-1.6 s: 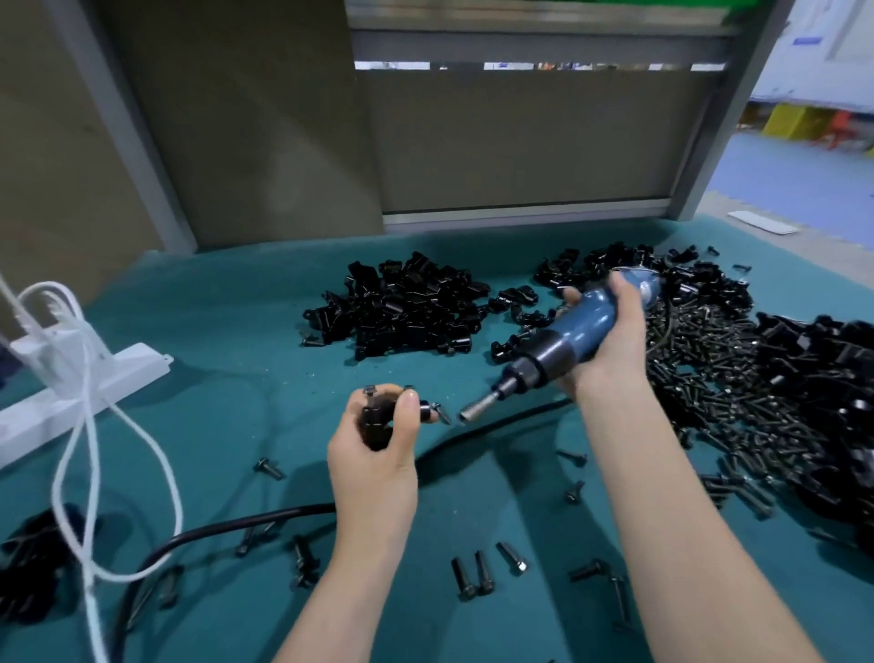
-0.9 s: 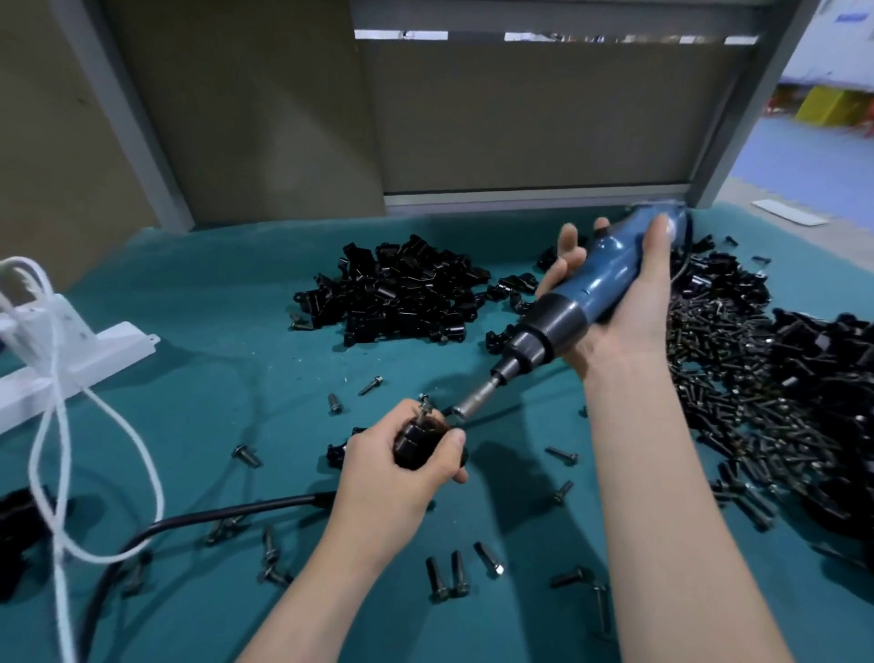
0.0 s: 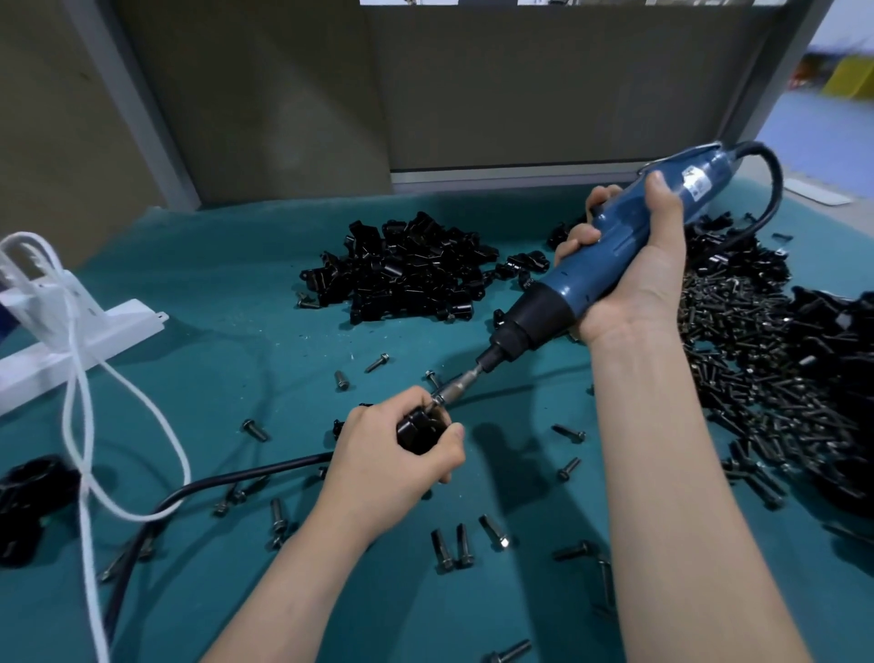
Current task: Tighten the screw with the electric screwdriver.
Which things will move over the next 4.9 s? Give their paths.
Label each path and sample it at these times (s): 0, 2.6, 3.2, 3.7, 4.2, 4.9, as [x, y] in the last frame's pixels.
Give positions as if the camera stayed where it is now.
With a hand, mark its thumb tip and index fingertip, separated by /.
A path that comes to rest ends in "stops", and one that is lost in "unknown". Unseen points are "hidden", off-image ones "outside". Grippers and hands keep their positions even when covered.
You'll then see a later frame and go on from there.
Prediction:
blue electric screwdriver: [604, 260] [665, 230] [645, 217] [633, 222] [627, 222] [616, 223]
left hand: [461, 432]/[448, 436] [453, 394]/[451, 441] [468, 378]/[459, 430] [437, 380]/[461, 418] [436, 386]/[461, 420] [426, 380]/[436, 447]
right hand: [636, 175]/[609, 198] [709, 138]/[674, 157] [677, 125]/[647, 148] [661, 133]/[633, 152] [651, 133]/[623, 152] [636, 135]/[610, 154]

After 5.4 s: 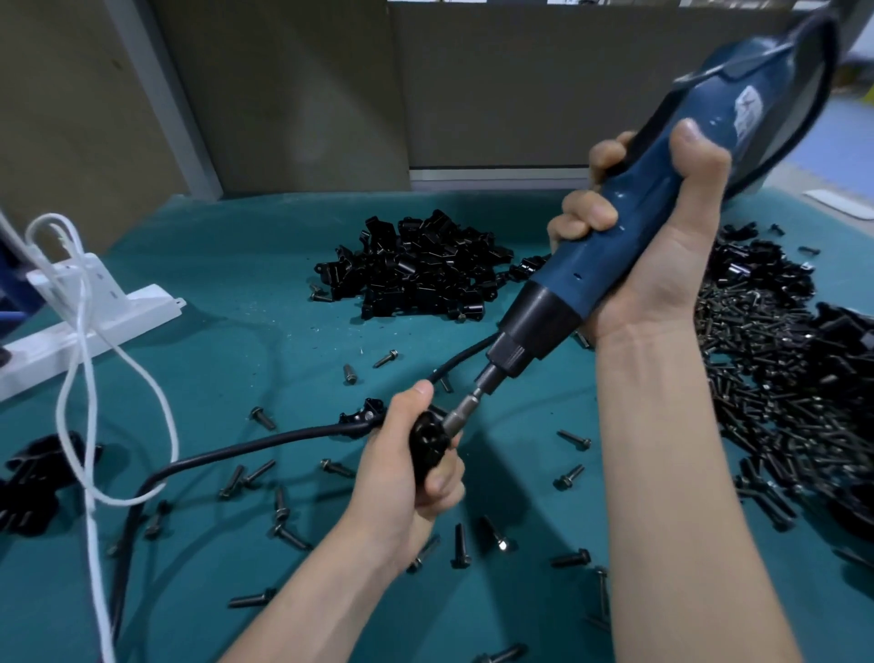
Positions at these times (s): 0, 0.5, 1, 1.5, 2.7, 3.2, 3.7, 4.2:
blue electric screwdriver: [621, 230] [660, 268] [701, 274] [705, 270] [679, 284] [609, 313] [609, 306] [635, 293]
black clamp assembly with screws: [427, 440] [448, 451] [470, 463] [468, 444] [465, 427] [470, 443] [469, 455] [480, 472]
right hand: [653, 128]/[621, 150] [740, 185]/[682, 168] [774, 209]/[727, 204] [815, 195]/[724, 180] [726, 205]/[688, 219] [629, 239]/[607, 260] [627, 232]/[604, 254] [683, 221]/[646, 229]

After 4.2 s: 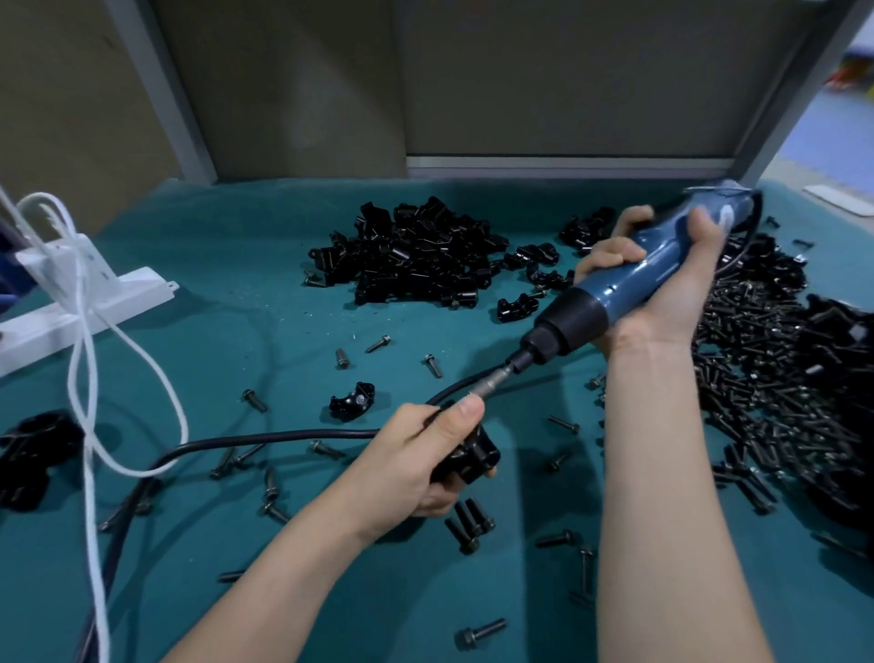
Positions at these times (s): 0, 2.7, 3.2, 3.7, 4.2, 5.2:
blue electric screwdriver: [625, 280] hidden [691, 302] [666, 294] [685, 307] [629, 285]
black clamp assembly with screws: [467, 452] hidden [490, 442] [463, 421] [466, 439] [458, 438]

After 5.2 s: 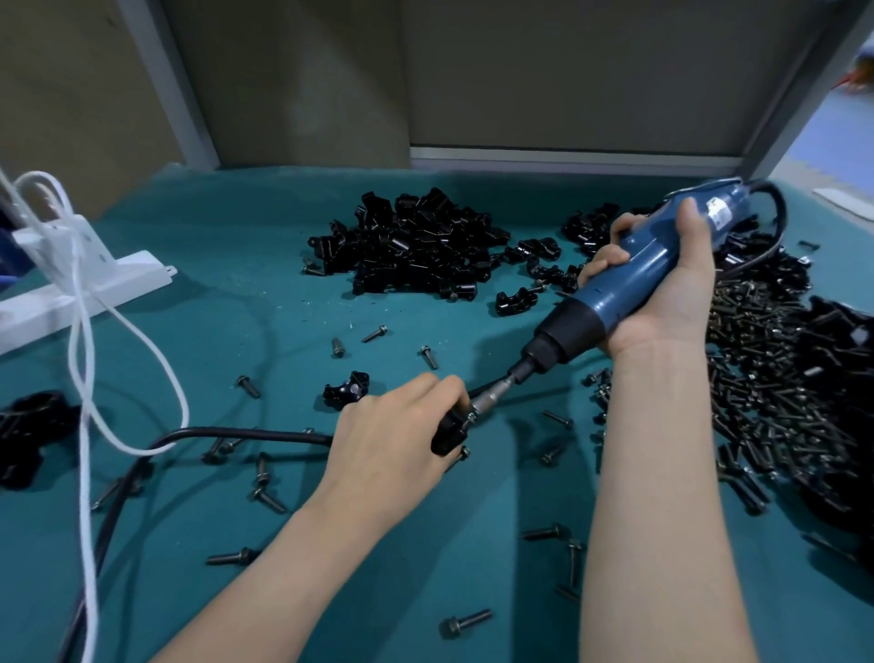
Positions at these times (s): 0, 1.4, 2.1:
black clamp assembly with screws: [451, 429] [466, 448] [455, 439]
left hand: [460, 431]/[457, 415] [520, 480]/[506, 476] [517, 450]/[485, 458]
right hand: [671, 200]/[638, 224] [698, 210]/[655, 211] [673, 236]/[639, 236]

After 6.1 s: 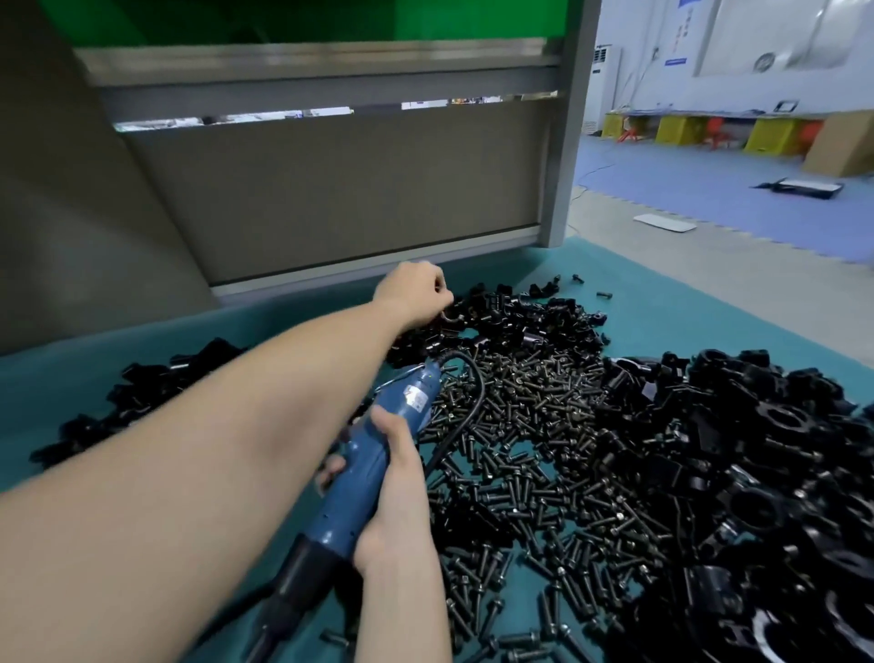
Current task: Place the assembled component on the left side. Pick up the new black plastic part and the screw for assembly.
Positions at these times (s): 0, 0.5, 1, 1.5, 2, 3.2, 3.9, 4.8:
blue electric screwdriver: hidden [350, 490] [349, 496] [333, 496] [295, 526] stops
black plastic clamp part: hidden [202, 386] [178, 407] [145, 438] [92, 487] outside outside outside
left hand: [440, 291]/[439, 298] [220, 372]/[258, 349] [216, 413]/[234, 390] [211, 440]/[207, 440] [96, 439]/[95, 469] outside outside outside

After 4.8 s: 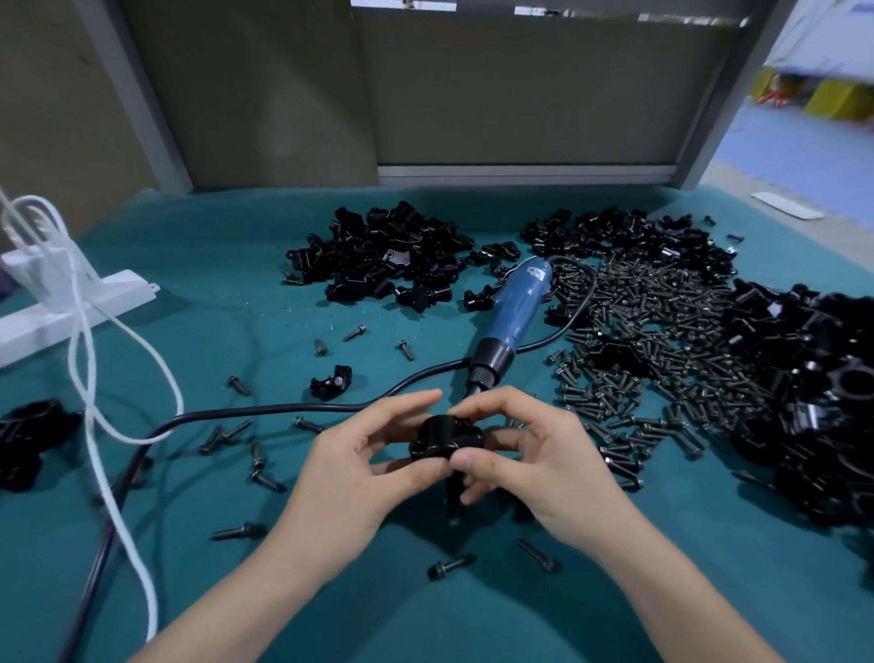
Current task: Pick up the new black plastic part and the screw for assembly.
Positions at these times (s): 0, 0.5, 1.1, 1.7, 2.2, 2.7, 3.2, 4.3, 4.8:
black plastic clamp part: [445, 439] [448, 441] [453, 447] [457, 449] [460, 451] stops
dark metal screw: hidden hidden hidden hidden hidden [581, 420] [496, 383] [438, 453] [437, 455]
left hand: [453, 475]/[450, 396] [446, 475]/[445, 418] [452, 485]/[451, 436] [453, 490]/[453, 435] [456, 494]/[456, 443] [456, 492]/[453, 442] [459, 492]/[453, 443] [460, 496]/[453, 466] [454, 494]/[453, 444]
right hand: [446, 461]/[448, 421] [454, 464]/[459, 427] [459, 471]/[459, 430] [464, 470]/[466, 430] [620, 392]/[610, 383] [582, 415]/[576, 414] [496, 379]/[496, 385] [429, 408]/[446, 409] [650, 405]/[633, 403]

